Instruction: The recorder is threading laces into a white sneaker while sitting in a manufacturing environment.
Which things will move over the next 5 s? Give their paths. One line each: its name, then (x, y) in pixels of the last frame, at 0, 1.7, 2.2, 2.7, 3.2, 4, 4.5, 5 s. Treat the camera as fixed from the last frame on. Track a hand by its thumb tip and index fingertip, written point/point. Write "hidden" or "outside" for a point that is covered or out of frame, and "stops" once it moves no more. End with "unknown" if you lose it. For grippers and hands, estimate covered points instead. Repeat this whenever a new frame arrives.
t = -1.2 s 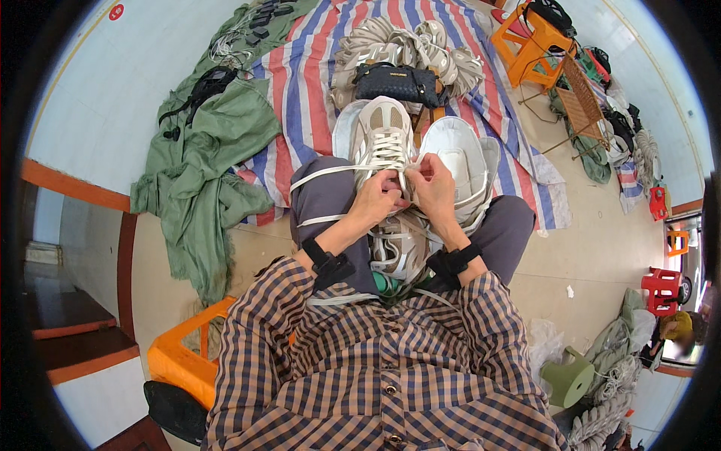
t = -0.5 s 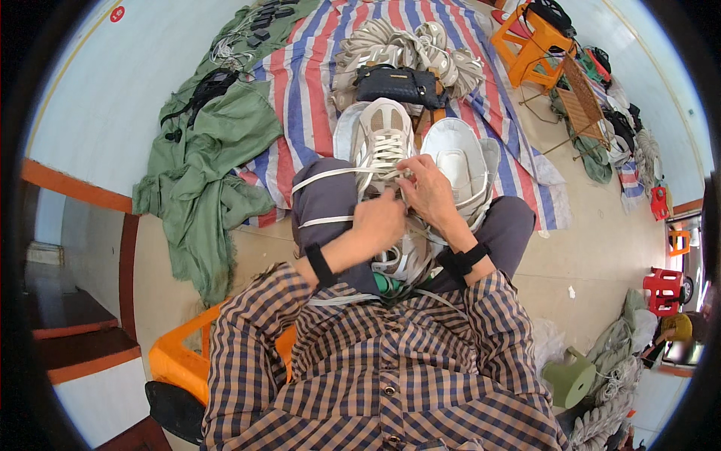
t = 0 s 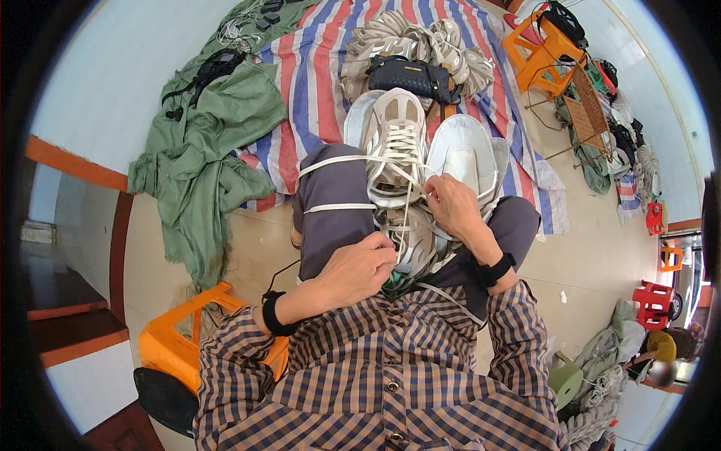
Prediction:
flat white shoelace: (400, 161) (400, 161) (398, 159) (404, 156) (385, 156) (401, 159) (401, 152) (401, 151)
left hand: (389, 266)/(388, 265) (318, 296)/(318, 309) (347, 227)/(357, 219) (373, 145)/(378, 143) (284, 176)/(287, 172) (316, 200)/(319, 206) (381, 156)/(379, 148) (376, 155)/(373, 148)
right hand: (433, 196)/(431, 189) (415, 164)/(415, 172) (417, 180)/(426, 159) (423, 180)/(430, 162) (407, 183)/(417, 167) (392, 201)/(388, 179) (390, 193)/(387, 171) (390, 191)/(389, 169)

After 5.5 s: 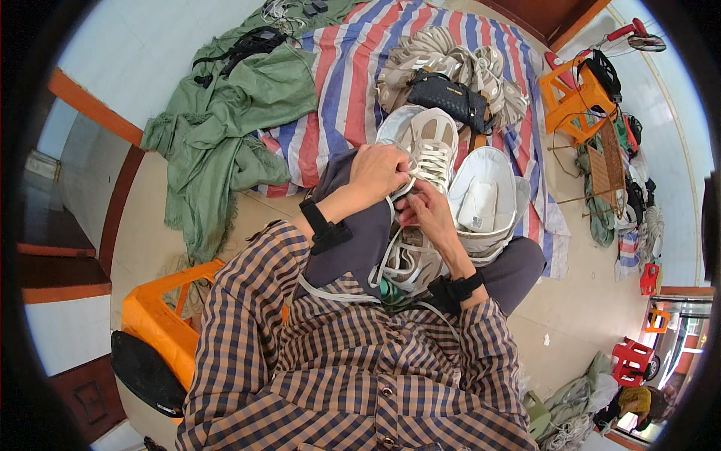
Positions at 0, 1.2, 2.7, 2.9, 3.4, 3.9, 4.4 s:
white and beige sneaker upper: (430, 157) (428, 163) (423, 160) (421, 157) (422, 166) (441, 166) (452, 176)
flat white shoelace: (428, 169) (440, 190) (445, 179) stops
left hand: (405, 175)/(401, 170) (403, 172)/(407, 168) (386, 187)/(386, 164) (388, 196)/(377, 167) (383, 184)/(378, 168) (457, 144)/(451, 136) (451, 176)/(449, 171)
right hand: (411, 196)/(405, 185) (476, 307)/(463, 323) (432, 196)/(446, 191) (431, 194)/(444, 198) (455, 246)/(454, 239) (445, 250)/(443, 239) (492, 256)/(493, 246)

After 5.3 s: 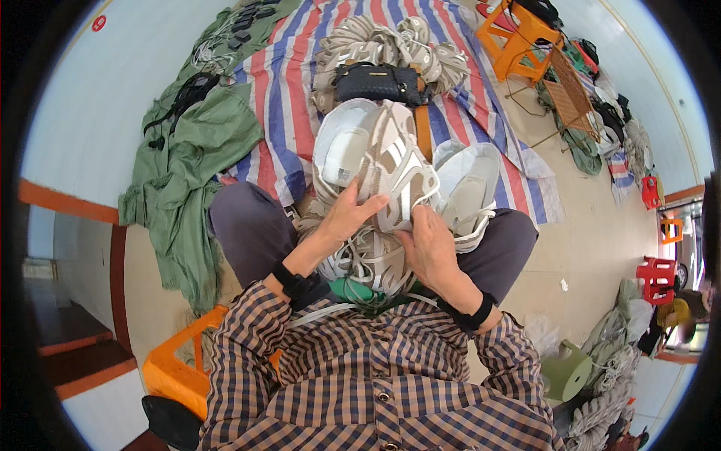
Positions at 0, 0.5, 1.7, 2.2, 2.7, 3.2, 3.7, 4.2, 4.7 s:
white and beige sneaker upper: (373, 152) (367, 155) (342, 156) (354, 153) hidden hidden hidden hidden hidden
white and beige sneaker upper: (401, 167) (406, 168) (398, 168) (408, 169) (375, 159) (388, 155) (372, 158) stops
flat white shoelace: hidden hidden hidden hidden (405, 152) (406, 156) (379, 152) stops
left hand: (383, 193)/(377, 176) (362, 189)/(371, 180) (346, 199)/(317, 181) (348, 197)/(320, 176) (329, 194)/(316, 173) (370, 203)/(357, 157) (345, 202)/(321, 160) (344, 183)/(339, 156) (325, 178)/(318, 169)
right hand: (401, 233)/(414, 220) (399, 235)/(412, 217) (396, 232)/(408, 215) (411, 224)/(423, 213) (383, 234)/(379, 219) (425, 231)/(424, 217) (420, 236)/(424, 227) (393, 192)/(404, 195) (411, 233)/(408, 217)

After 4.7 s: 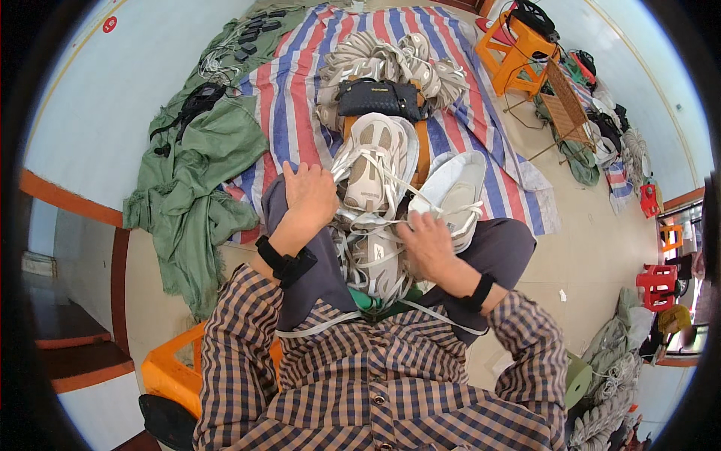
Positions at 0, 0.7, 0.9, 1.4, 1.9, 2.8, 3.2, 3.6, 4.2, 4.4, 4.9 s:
white and beige sneaker upper: (375, 167) (369, 170) (370, 169) (389, 173) (373, 169) (381, 172) (381, 172) (381, 172) (381, 172) (381, 172) (386, 170)
left hand: (330, 190)/(324, 181) (338, 200)/(334, 189) (345, 200)/(337, 189) (346, 207)/(346, 183) (322, 208)/(321, 182) (396, 240)/(394, 236) (342, 213)/(357, 210) (203, 189)/(220, 152) (231, 238)/(230, 235) (290, 233)/(282, 211) (371, 208)/(354, 174)
right hand: (412, 245)/(409, 229) (407, 207)/(417, 201) (395, 187)/(412, 190) (413, 223)/(419, 220) (385, 221)/(391, 215) (425, 186)/(426, 168) (418, 210)/(412, 192) (524, 253)/(513, 241) (550, 264)/(557, 250) (500, 287)/(492, 285) outside

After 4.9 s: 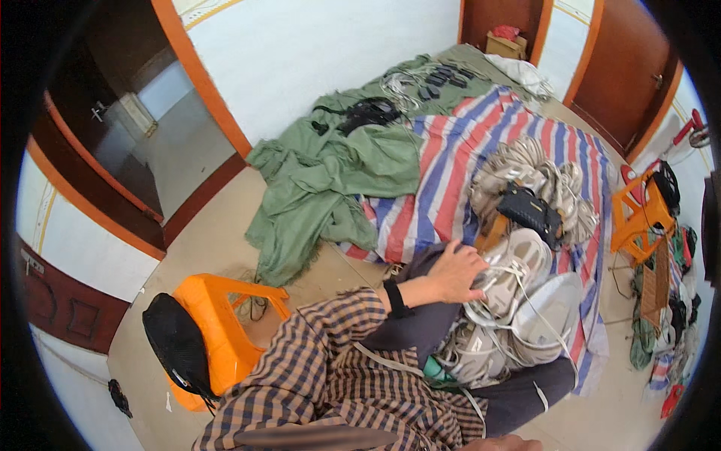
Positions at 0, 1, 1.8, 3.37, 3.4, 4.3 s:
flat white shoelace: (515, 272) (515, 272) (515, 272) (529, 279) (533, 277) (559, 294)
left hand: (482, 298)/(485, 264) (493, 287)/(485, 260) (483, 283)/(481, 257) (480, 236)/(483, 235) (478, 230)/(483, 229) (227, 75)/(232, 72)
right hand: outside outside outside (615, 351)/(611, 343) (623, 357)/(621, 348) unknown

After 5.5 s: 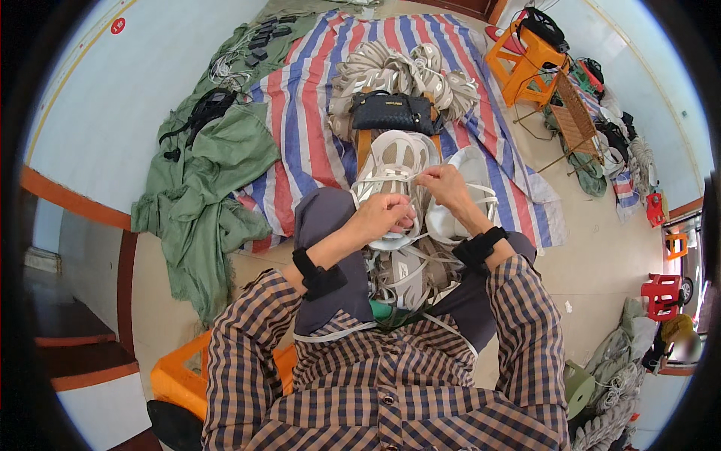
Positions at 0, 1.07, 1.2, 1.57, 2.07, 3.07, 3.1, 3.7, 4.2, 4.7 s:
left hand: (407, 208)/(410, 217) (361, 178)/(359, 178) (368, 174)/(365, 173) (371, 170)/(367, 170) (380, 175)/(377, 169) (365, 197)/(367, 181) (366, 197)/(367, 181) (360, 196)/(370, 180) (363, 192)/(364, 162) (386, 204)/(401, 190)
right hand: (419, 178)/(419, 182) (411, 181)/(415, 187) (411, 183)/(414, 188) (411, 183)/(414, 187) (412, 181)/(413, 186) (385, 227)/(389, 213) (384, 226)/(390, 214) (380, 189)/(385, 191) (405, 221)/(408, 214) (408, 201)/(414, 179)

